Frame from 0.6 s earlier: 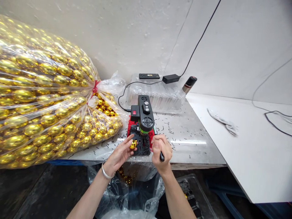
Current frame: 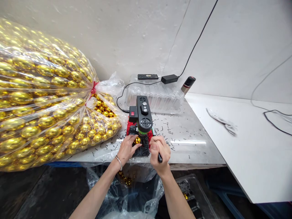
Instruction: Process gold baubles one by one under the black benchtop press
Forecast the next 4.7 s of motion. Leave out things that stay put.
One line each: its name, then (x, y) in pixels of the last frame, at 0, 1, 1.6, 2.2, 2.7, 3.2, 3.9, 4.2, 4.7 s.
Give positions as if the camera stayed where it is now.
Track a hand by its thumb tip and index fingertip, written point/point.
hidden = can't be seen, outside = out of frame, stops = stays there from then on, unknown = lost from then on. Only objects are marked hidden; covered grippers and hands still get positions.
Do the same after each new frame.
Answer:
gold bauble: hidden hidden hidden hidden hidden hidden (108, 121) (126, 141) (134, 140)
gold bauble: hidden hidden hidden hidden hidden hidden (102, 132) (117, 154) hidden
left hand: (140, 143)/(139, 137) (141, 143)/(140, 137) (141, 144)/(140, 138) (140, 143)/(139, 137) (116, 118)/(116, 116) (113, 115)/(111, 109) (107, 120)/(109, 117) (123, 140)/(126, 133) (137, 141)/(136, 136)
right hand: (153, 145)/(150, 152) (153, 146)/(149, 152) (153, 152)/(148, 154) (157, 142)/(152, 151) (156, 143)/(151, 152) stops

